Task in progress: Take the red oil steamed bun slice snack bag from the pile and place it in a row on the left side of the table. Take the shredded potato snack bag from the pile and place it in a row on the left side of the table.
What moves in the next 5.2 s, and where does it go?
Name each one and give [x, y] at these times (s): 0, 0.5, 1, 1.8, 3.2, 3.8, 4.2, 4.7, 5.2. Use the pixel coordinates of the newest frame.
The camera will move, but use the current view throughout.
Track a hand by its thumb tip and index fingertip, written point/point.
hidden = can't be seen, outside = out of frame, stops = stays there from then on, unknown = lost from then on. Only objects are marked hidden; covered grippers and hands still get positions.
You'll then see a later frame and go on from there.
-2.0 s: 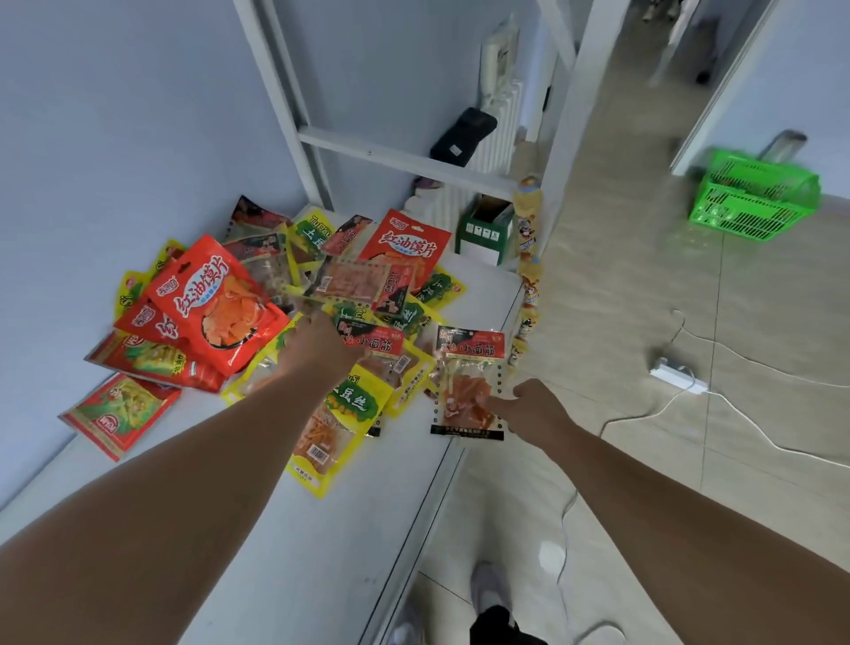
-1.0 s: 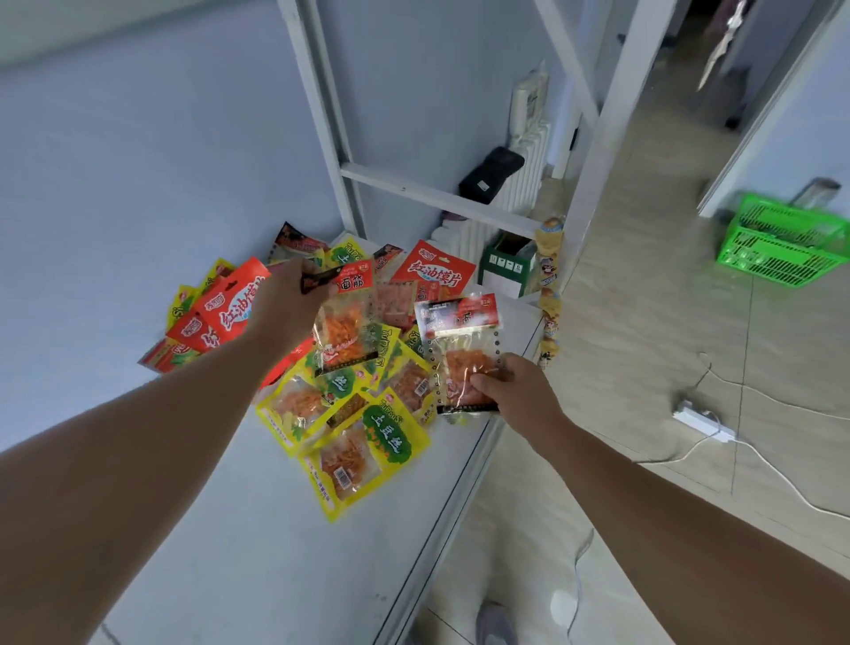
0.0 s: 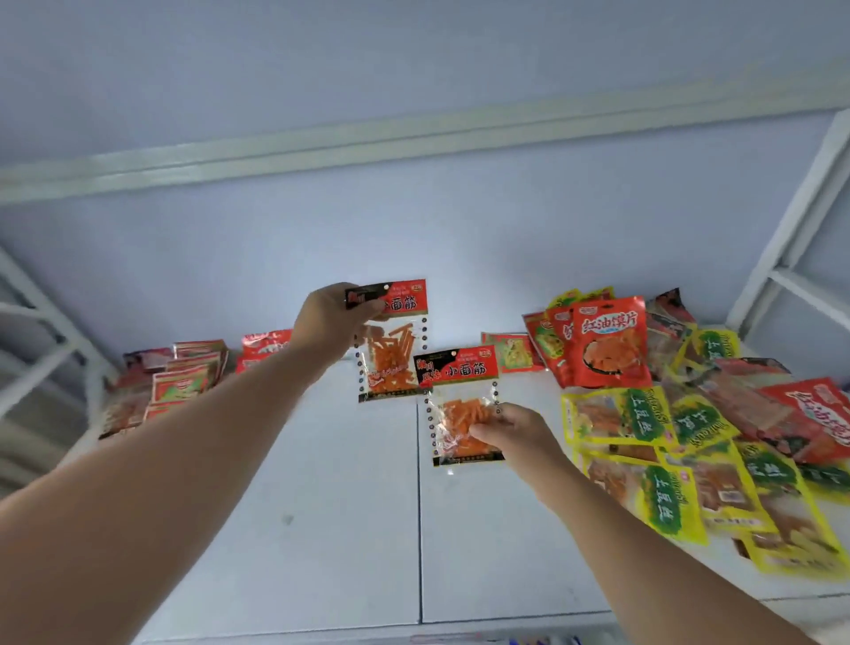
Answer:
clear spicy gluten strip packet: [461, 406] [292, 450] [201, 458] [127, 446] [101, 455] [110, 438] stops
clear spicy gluten strip packet: [390, 340] [205, 422] [121, 443] [102, 422] [124, 404] stops
left hand: [380, 304]/[377, 301] [188, 385]/[188, 392] [100, 405]/[105, 413] [87, 388]/[91, 394] [93, 375]/[95, 397] [123, 364]/[128, 362] [209, 375]/[217, 371] [424, 461]/[430, 445] [560, 502]/[561, 487]
right hand: [472, 430]/[475, 430] [276, 476]/[276, 471] [180, 472]/[190, 473] [107, 453]/[110, 453] [82, 438]/[105, 440] [125, 424]/[136, 429] [226, 435]/[250, 429] [461, 518]/[490, 510] [629, 600]/[635, 610]

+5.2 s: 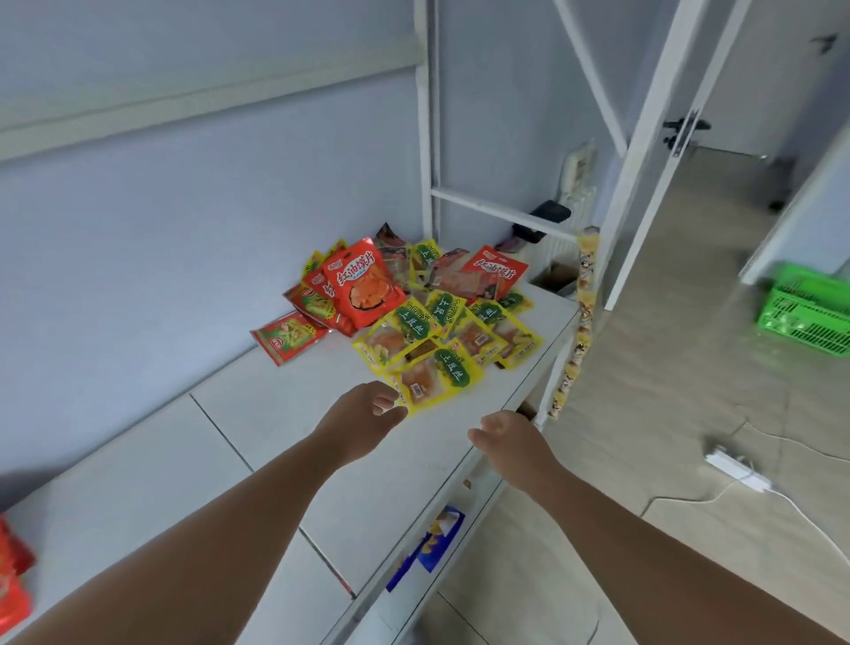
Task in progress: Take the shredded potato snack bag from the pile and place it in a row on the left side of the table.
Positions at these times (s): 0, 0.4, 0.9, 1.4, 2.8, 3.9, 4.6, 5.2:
red steamed bun slice bag: [363, 282] [363, 282] [364, 279] [359, 284] [290, 334] [88, 534] outside outside
red steamed bun slice bag: [328, 290] [328, 290] [328, 290] [329, 297] [210, 378] outside outside outside
left hand: [403, 409]/[397, 400] [371, 336]/[366, 337] [329, 300]/[327, 309] [326, 285]/[325, 291] [171, 371]/[167, 376] outside outside outside
right hand: [473, 432]/[478, 435] [450, 350]/[457, 352] [393, 279]/[398, 279] [369, 274]/[373, 276] [303, 330]/[302, 333] [101, 507]/[100, 511] outside/[9, 607] outside/[37, 599]

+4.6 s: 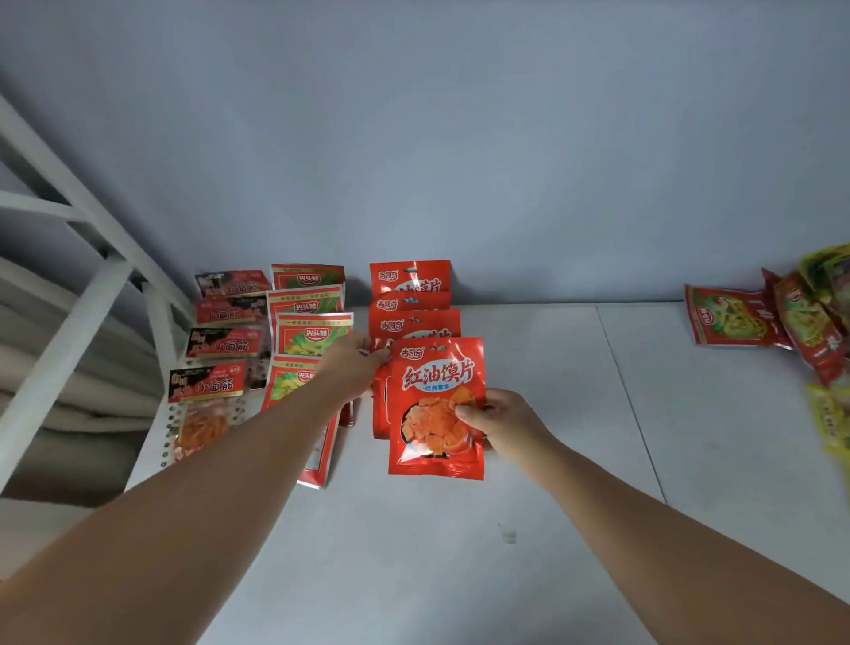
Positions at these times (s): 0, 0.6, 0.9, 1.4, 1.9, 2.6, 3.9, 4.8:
red steamed bun slice bag: [437, 407] [415, 409] [413, 414] stops
red steamed bun slice bag: [409, 348] [405, 335] [410, 336] [419, 339] [428, 342] stops
left hand: [391, 344]/[384, 352] [374, 354]/[380, 359] [380, 361]/[383, 351] [385, 366]/[385, 355] [403, 360]/[393, 336] [674, 462]/[664, 434] outside outside
right hand: [450, 400]/[452, 400] [432, 401]/[454, 402] [429, 405]/[460, 396] [425, 405]/[455, 397] [469, 398]/[484, 403] [778, 516]/[789, 503] outside outside

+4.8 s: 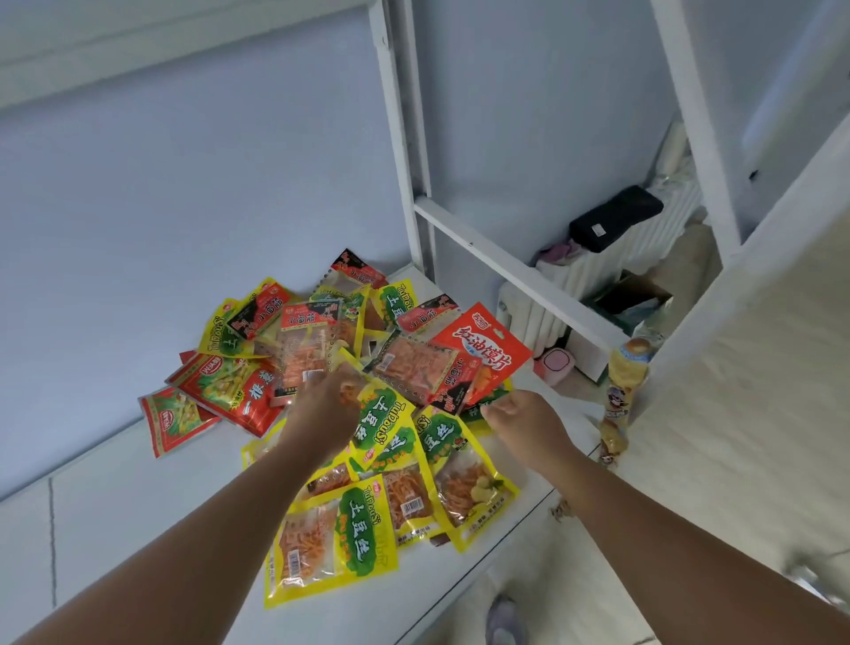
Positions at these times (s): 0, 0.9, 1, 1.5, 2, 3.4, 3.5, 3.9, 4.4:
clear spicy gluten strip packet: [305, 348] [324, 345] [324, 343] [272, 326] [260, 348] outside outside outside outside
clear spicy gluten strip packet: [424, 371] [413, 343] [411, 337] [396, 300] [354, 318] outside outside outside outside
left hand: [354, 405]/[359, 383] [325, 367]/[299, 374] [321, 363]/[295, 367] [269, 345]/[268, 351] [252, 380]/[247, 374] outside outside outside outside
right hand: [485, 405]/[493, 410] [434, 348]/[436, 355] [434, 338]/[433, 343] [423, 298]/[413, 292] [369, 282]/[362, 283] outside outside outside outside

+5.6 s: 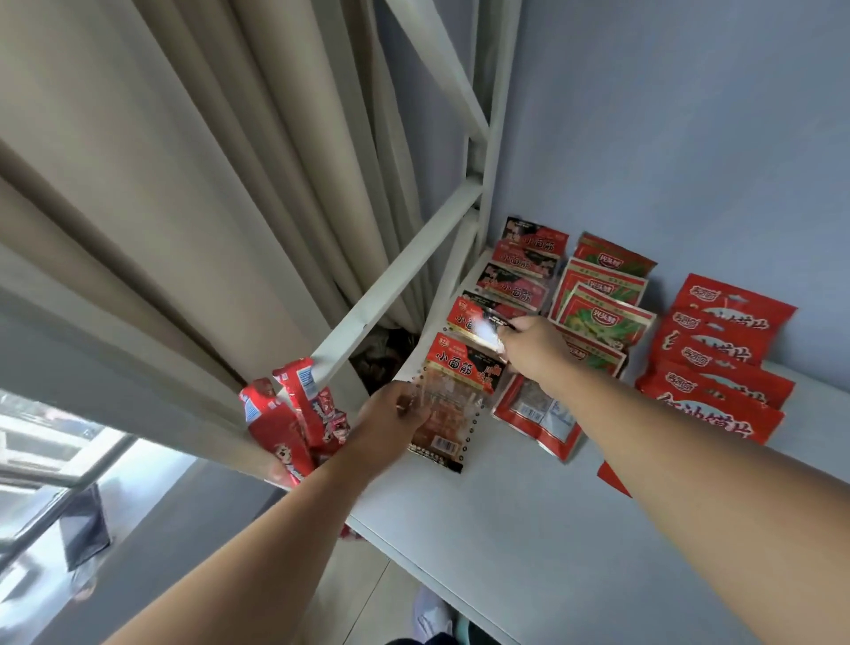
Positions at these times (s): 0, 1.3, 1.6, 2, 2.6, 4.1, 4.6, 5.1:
left hand: [426, 402]/[420, 397] [458, 397]/[456, 379] [520, 419]/[516, 402] [648, 491]/[647, 464] outside outside outside outside
right hand: [499, 326]/[497, 334] [566, 353]/[571, 342] [638, 414]/[645, 409] [789, 542]/[798, 541] outside outside outside outside

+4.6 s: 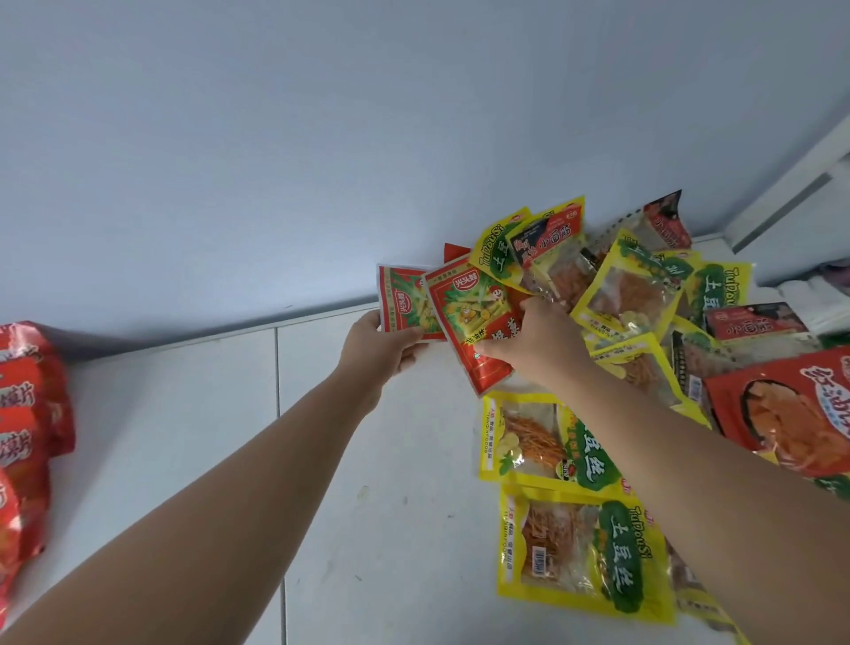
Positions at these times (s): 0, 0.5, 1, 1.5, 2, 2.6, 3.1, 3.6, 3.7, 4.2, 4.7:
red and green onion snack bag: [409, 303] [356, 291] [305, 336] [245, 394] [34, 629] outside outside outside outside outside outside
red and green onion snack bag: [477, 321] [450, 339] [398, 372] [342, 487] outside outside outside outside outside outside outside
left hand: [420, 334]/[409, 322] [348, 313]/[348, 307] [265, 314]/[273, 308] [182, 364]/[199, 356] outside outside outside outside outside outside outside
right hand: [471, 346]/[519, 321] [440, 357]/[455, 340] [406, 385]/[404, 369] [346, 503]/[355, 474] outside outside outside outside outside outside outside

